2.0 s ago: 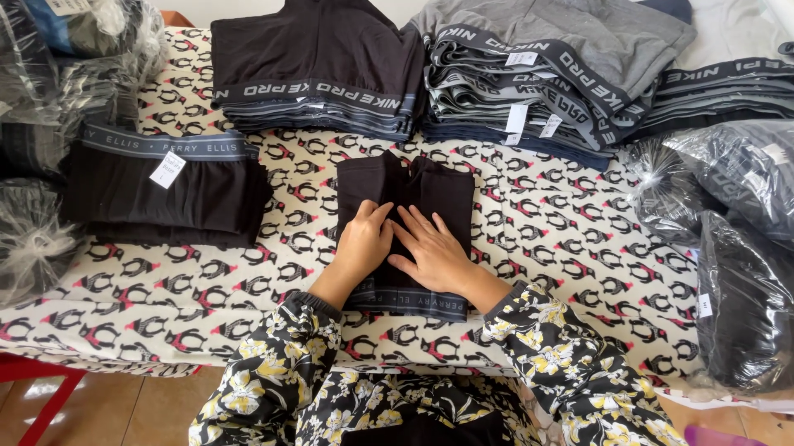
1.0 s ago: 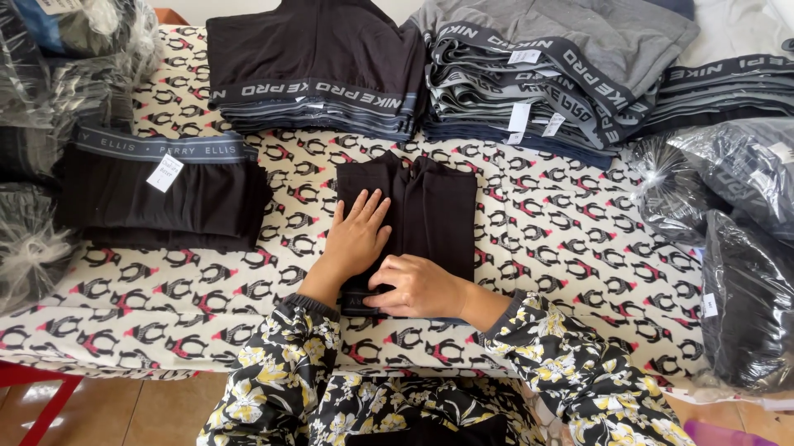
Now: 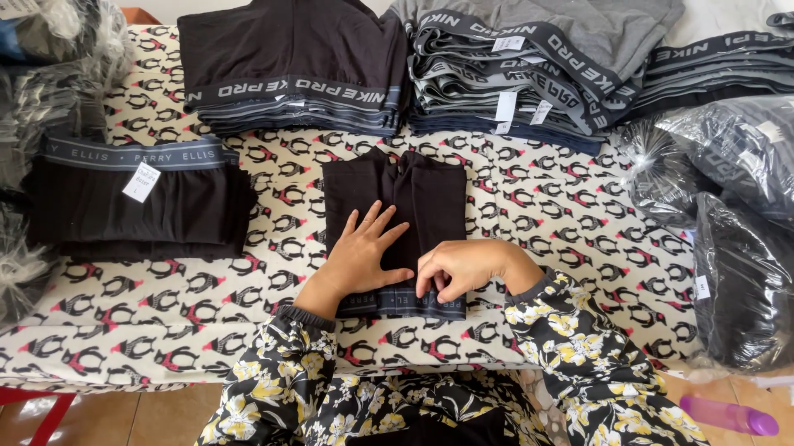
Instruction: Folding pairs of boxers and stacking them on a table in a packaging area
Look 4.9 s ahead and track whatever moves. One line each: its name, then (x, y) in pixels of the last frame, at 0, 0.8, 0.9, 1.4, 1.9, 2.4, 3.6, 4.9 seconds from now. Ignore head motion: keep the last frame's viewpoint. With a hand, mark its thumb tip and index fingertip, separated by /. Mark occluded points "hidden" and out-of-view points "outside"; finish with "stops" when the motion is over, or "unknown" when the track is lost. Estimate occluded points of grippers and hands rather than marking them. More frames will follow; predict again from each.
left hand: (412, 277)/(406, 225) (429, 297)/(423, 231) (428, 301)/(424, 228) (430, 301)/(426, 236) (419, 289)/(425, 234) (430, 295)/(427, 238) (427, 286)/(427, 236) (389, 242)/(374, 210)
right hand: (439, 299)/(423, 296) (432, 277)/(428, 268) (430, 256)/(429, 245) (423, 216)/(418, 187) (412, 230)/(416, 198) (419, 270)/(421, 222) (429, 309)/(438, 268) (402, 278)/(402, 222)

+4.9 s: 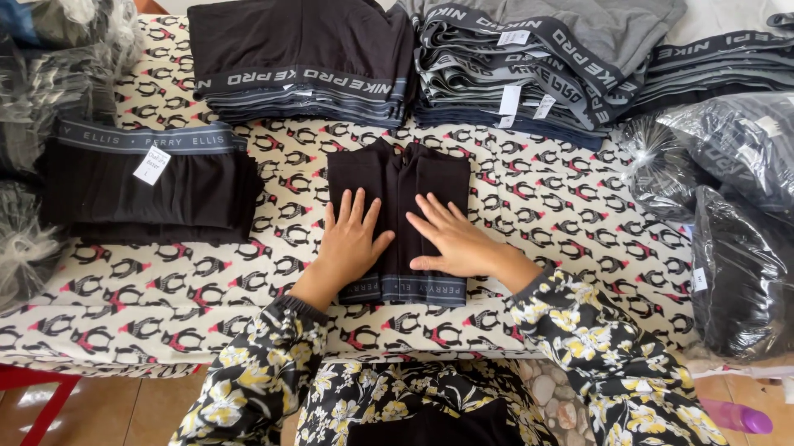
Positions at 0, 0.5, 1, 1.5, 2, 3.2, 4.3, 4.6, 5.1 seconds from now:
left hand: (393, 233)/(379, 202) (353, 272)/(369, 253) (330, 285)/(366, 266) (344, 302)/(368, 292) (361, 204)/(362, 216) (338, 196)/(332, 198) (408, 236)/(393, 194) stops
right hand: (406, 268)/(407, 214) (431, 271)/(415, 241) (472, 290)/(433, 252) (491, 278)/(442, 267) (456, 223)/(453, 236) (456, 192)/(464, 196) (425, 206)/(432, 179) (442, 184)/(443, 173) (446, 175)/(446, 155)

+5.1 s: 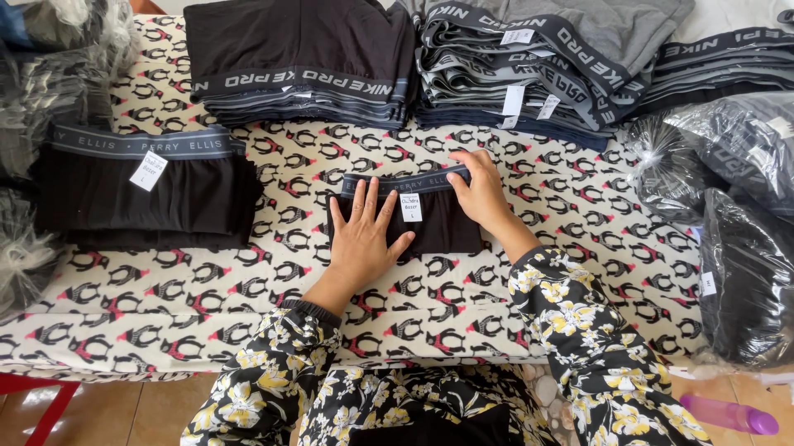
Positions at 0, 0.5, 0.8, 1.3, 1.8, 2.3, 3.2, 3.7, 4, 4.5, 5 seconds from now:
left hand: (415, 234)/(394, 192) (406, 230)/(393, 194) (401, 231)/(392, 195) (352, 200)/(340, 174) (347, 188)/(344, 171) (389, 214)/(382, 218) (395, 230)/(394, 190) (399, 232)/(404, 206) (400, 225)/(401, 204) (392, 230)/(399, 202) (399, 229)/(398, 201)
right hand: (449, 175)/(450, 155) (413, 232)/(402, 202) (413, 224)/(406, 216) (421, 210)/(413, 195) (422, 212)/(413, 195) (422, 210)/(412, 193) (420, 225)/(407, 201) (419, 223)/(411, 190) (428, 205)/(425, 180) (450, 188)/(455, 163) (448, 189)/(452, 165)

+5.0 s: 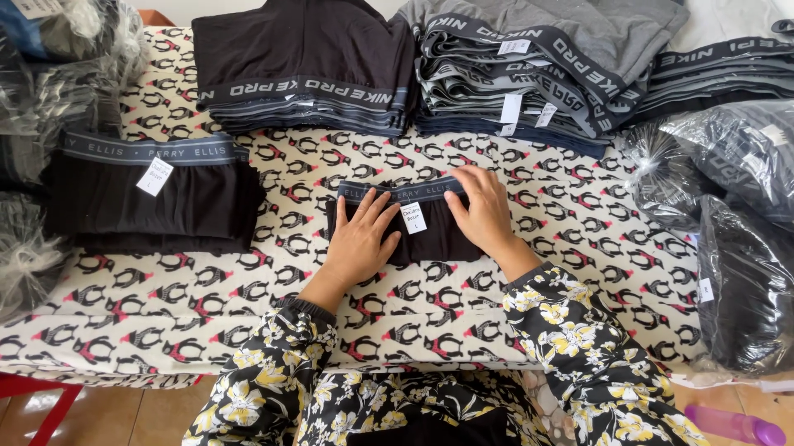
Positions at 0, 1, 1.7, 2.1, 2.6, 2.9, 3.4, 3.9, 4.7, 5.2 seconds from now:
left hand: (400, 235)/(399, 207) (400, 227)/(394, 200) (389, 190)/(384, 184) (393, 192)/(383, 192) (405, 230)/(382, 189) (395, 218)/(381, 188) (387, 218)/(369, 185) (346, 188)/(339, 190) (389, 210)/(369, 182) (384, 217)/(359, 188)
right hand: (448, 195)/(452, 172) (420, 226)/(414, 203) (421, 225)/(415, 201) (420, 224)/(417, 193) (424, 220)/(426, 186) (428, 216)/(431, 183) (447, 211)/(450, 183) (460, 187)/(469, 180) (424, 209)/(421, 183) (429, 215)/(436, 185)

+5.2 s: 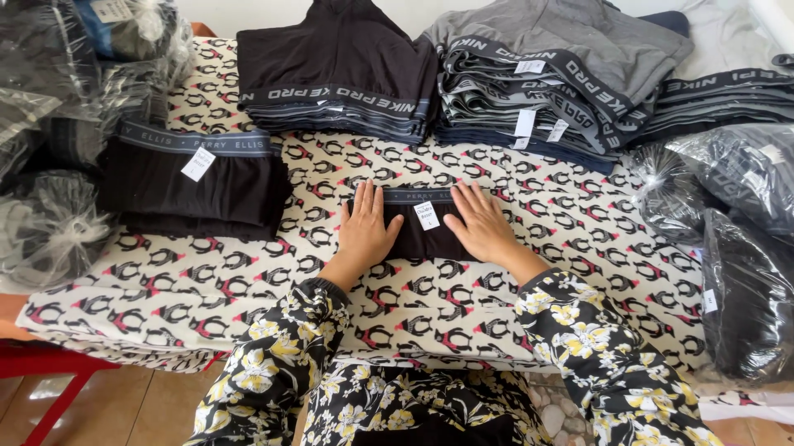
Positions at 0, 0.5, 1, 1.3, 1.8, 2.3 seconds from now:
black Perry Ellis boxers: (418, 224) (420, 222) (420, 221) (412, 204) (232, 143) (184, 164)
left hand: (402, 217)/(380, 189) (368, 206)/(350, 183) (366, 210)/(350, 214) (349, 188)/(345, 184) (137, 113)/(132, 109) (103, 133)/(89, 131)
right hand: (445, 217)/(452, 191) (470, 215)/(483, 191) (475, 218)/(489, 216) (473, 204)/(484, 186) (309, 173)/(307, 138) (245, 186)/(244, 149)

